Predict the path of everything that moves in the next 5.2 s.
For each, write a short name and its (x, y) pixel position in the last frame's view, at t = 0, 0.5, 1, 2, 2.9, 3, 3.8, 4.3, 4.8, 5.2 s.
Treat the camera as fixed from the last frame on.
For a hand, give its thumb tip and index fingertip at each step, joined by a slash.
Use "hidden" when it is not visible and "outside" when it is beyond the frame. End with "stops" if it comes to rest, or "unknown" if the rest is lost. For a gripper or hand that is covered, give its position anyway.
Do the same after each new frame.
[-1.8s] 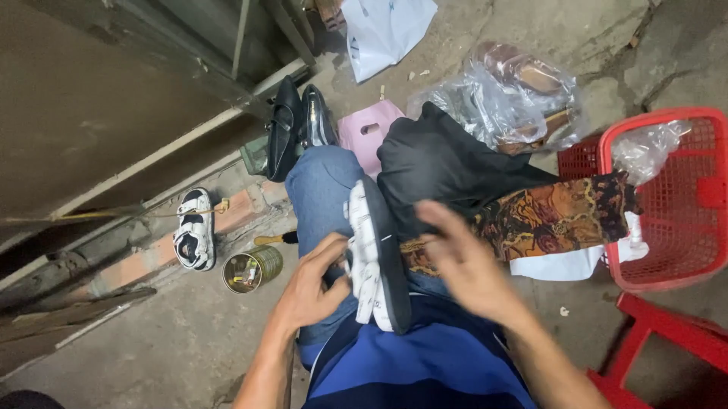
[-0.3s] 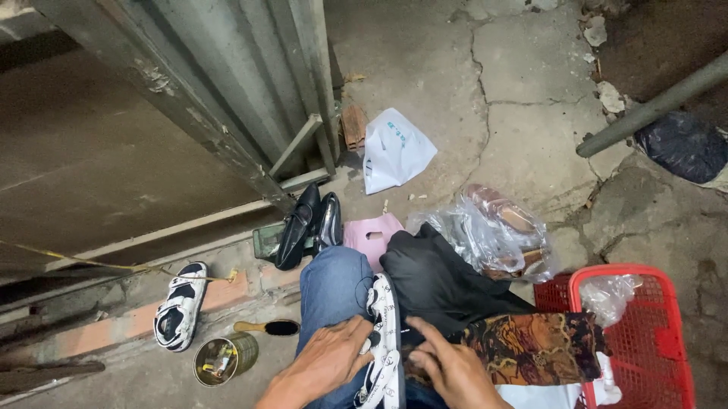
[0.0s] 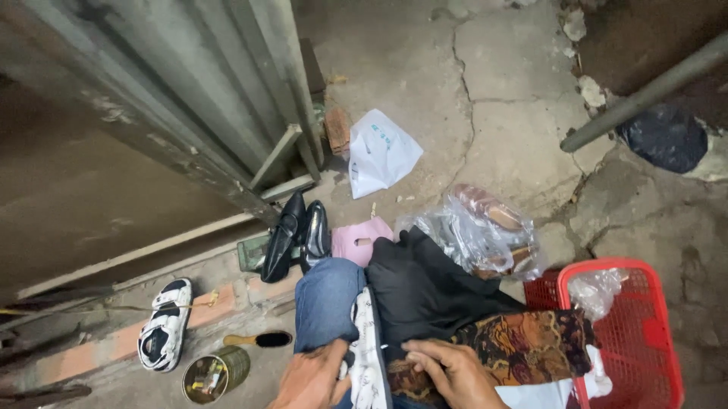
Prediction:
white patterned sandal with black sole: (369, 352) (361, 345) (361, 345) (359, 354) (403, 349) (403, 348) (419, 348) (430, 347) stops
stitching awl: (340, 353) (271, 371) (305, 338) (315, 344) hidden hidden (384, 317) (388, 313) (384, 312) (379, 318)
black thread: (338, 328) (315, 359) hidden hidden hidden hidden hidden hidden hidden hidden
left hand: (349, 376)/(342, 355) (294, 388)/(265, 373) (326, 344)/(302, 337) (339, 346)/(336, 352) (378, 346)/(390, 322) (372, 343)/(377, 341) (383, 323)/(376, 319) (387, 321)/(392, 311) (393, 316)/(406, 303) (392, 324)/(397, 318)
right hand: (415, 357)/(402, 344) (406, 356)/(392, 337) (426, 359)/(422, 373) (361, 389)/(383, 311) (452, 378)/(447, 340) (450, 378)/(446, 339) (461, 359)/(450, 325) (471, 341)/(455, 320) (479, 336)/(455, 321) (474, 342)/(456, 321)

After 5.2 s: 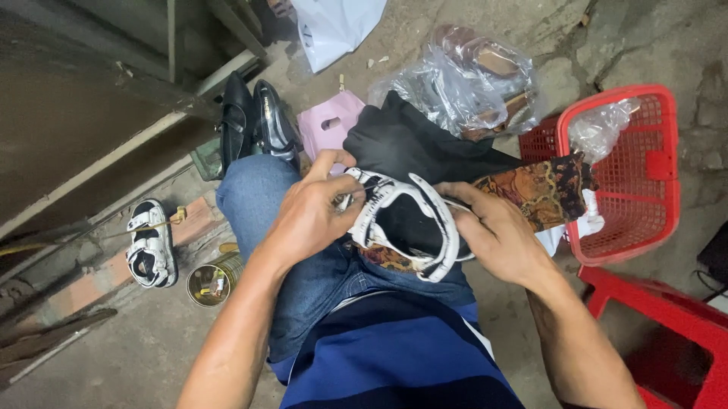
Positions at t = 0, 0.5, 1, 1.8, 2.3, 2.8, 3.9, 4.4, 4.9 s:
white patterned sandal with black sole: (404, 220) (404, 215) (393, 222) (396, 226) (394, 228) (337, 218) (388, 193) (400, 197) (401, 190)
stitching awl: (342, 202) (280, 229) (373, 249) (350, 219) (335, 199) (210, 260) (268, 249) (342, 210) (369, 211)
left hand: (359, 206)/(364, 198) (319, 219)/(325, 215) (370, 254)/(378, 215) (371, 193)/(377, 184) (349, 205)/(344, 193) (208, 269)/(215, 264) (259, 284)/(266, 249) (329, 223)/(346, 187) (351, 239)/(368, 211)
right hand: (451, 208)/(432, 189) (459, 216)/(441, 208) (454, 223)/(435, 199) (451, 232)/(435, 203) (440, 224)/(432, 192) (347, 241)/(368, 187) (404, 231)/(434, 169) (409, 244)/(452, 181) (416, 231)/(461, 167)

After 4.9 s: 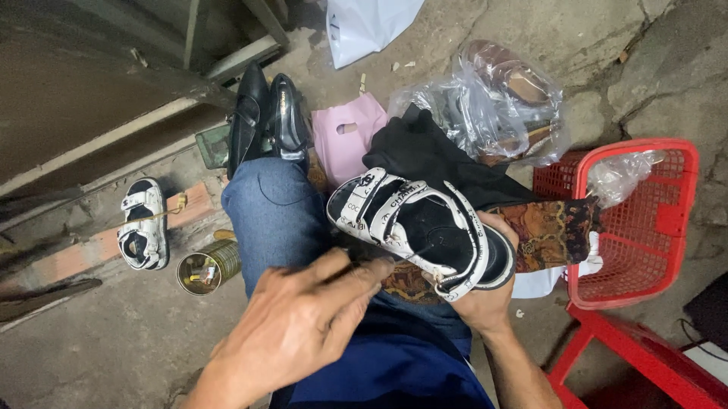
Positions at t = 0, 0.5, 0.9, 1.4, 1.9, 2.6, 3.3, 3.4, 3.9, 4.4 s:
white patterned sandal with black sole: (419, 229) (420, 235) (424, 232) (425, 231) (373, 250) (355, 229) (338, 250) (339, 250) (347, 238) (318, 246)
stitching awl: (389, 265) (383, 247) (389, 241) (387, 234) (307, 273) (293, 229) (273, 256) (271, 263) (298, 236) hidden
left hand: (367, 293)/(387, 264) (395, 270)/(400, 232) (397, 262)/(407, 226) (402, 254)/(407, 220) (323, 261)/(348, 236) (326, 224)/(326, 235) (306, 246)/(319, 245) (304, 251)/(311, 257) (333, 230)/(334, 236) (303, 237)/(258, 185)
right hand: (428, 275)/(485, 216) (427, 288)/(475, 223) (432, 282)/(483, 219) (441, 281)/(483, 211) (378, 295)/(406, 236) (337, 288)/(378, 220) (344, 304)/(361, 235) (339, 310)/(360, 233) (342, 298)/(365, 224) (369, 228)/(367, 223)

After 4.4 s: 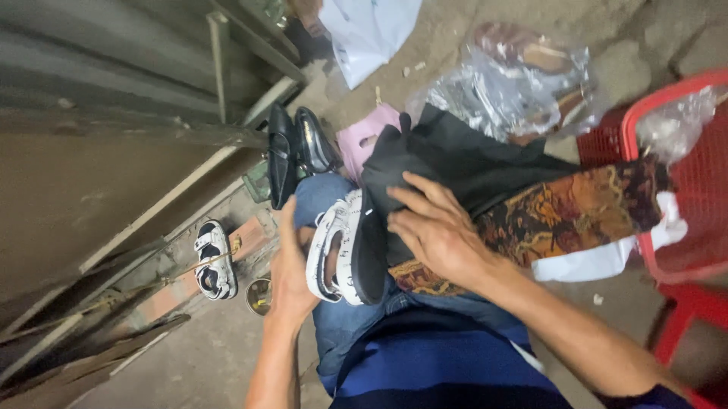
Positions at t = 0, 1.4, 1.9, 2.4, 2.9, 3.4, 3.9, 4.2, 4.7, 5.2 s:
white patterned sandal with black sole: (348, 248) (340, 266) (357, 268) (317, 296) (361, 261) (367, 259) (380, 250) (373, 253) stops
stitching awl: hidden (305, 255) (297, 282) (311, 285) (329, 281) (322, 290) (342, 262) (355, 262) (375, 262) (385, 259)
left hand: (336, 243)/(290, 204) (341, 264)/(311, 256) (321, 279)/(292, 280) (326, 280)/(313, 283) (335, 278)/(340, 291) (349, 272)/(347, 266) (363, 247)/(349, 226) (363, 257)/(365, 256) (370, 273)/(372, 255) (376, 265)/(373, 228)
right hand: (393, 225)/(391, 221) (384, 242)/(364, 214) (406, 258)/(388, 256) (323, 303)/(305, 278) (384, 284)/(375, 244) (387, 261)/(371, 230) (389, 262)/(371, 233) (387, 265)/(375, 235) (387, 264)/(376, 238) (396, 266)/(388, 229)

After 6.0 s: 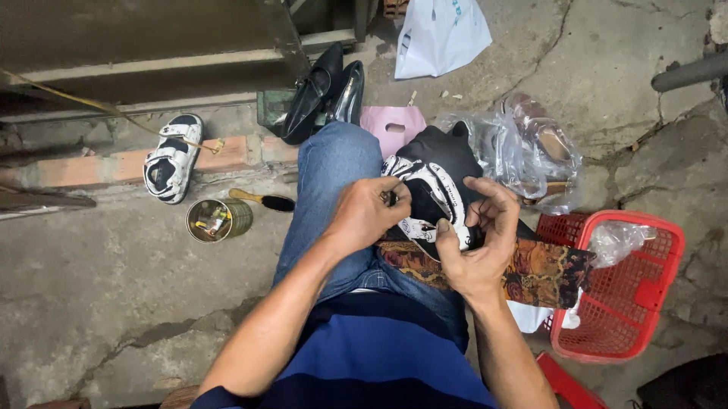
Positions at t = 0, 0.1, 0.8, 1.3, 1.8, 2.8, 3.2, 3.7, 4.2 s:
stitching awl: (389, 198) (388, 199) (383, 196) (354, 215) (300, 224) (398, 244) (395, 238) (397, 219) (374, 232)
left hand: (405, 206)/(407, 198) (401, 201)/(405, 194) (412, 201)/(416, 194) (386, 212)/(389, 206) (332, 222)/(334, 223) (399, 231)/(399, 231) (407, 218)/(411, 214) (404, 209)/(405, 201) (395, 231)/(394, 225)
right hand: (443, 221)/(480, 185) (442, 223)/(479, 185) (445, 221)/(479, 192) (446, 220)/(477, 192) (447, 219)/(476, 189) (448, 221)/(472, 194) (450, 223)/(472, 196) stops

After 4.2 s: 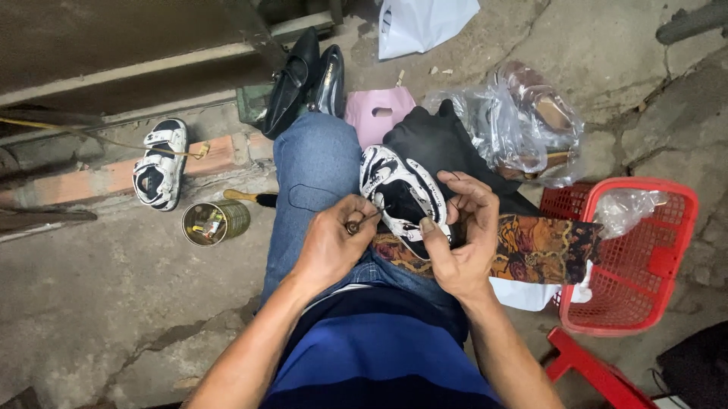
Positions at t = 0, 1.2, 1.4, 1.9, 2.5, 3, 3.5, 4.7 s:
white patterned sandal with black sole: (404, 198) (391, 202) (377, 213) (377, 213) (377, 213) (386, 207) (394, 203) (383, 208)
stitching awl: (357, 225) (365, 217) (352, 213) (367, 216) (362, 212) (380, 206) (275, 257) (346, 239)
black thread: (307, 197) (311, 191) (319, 192) (317, 191) (314, 190) (315, 189) (317, 229) (310, 207)
left hand: (379, 222)/(378, 216) (372, 203)/(356, 228) (354, 220)/(348, 224) (349, 223)/(347, 234) (351, 216)/(343, 216) (360, 212)/(363, 217) (278, 266)/(284, 274) (359, 236)/(373, 224)
right hand: (424, 216)/(452, 186) (404, 231)/(442, 196) (437, 224)/(458, 180) (458, 273)/(487, 311) (375, 291)/(414, 201) (398, 271)/(419, 221) (415, 254)/(428, 200) (469, 234)/(461, 228)

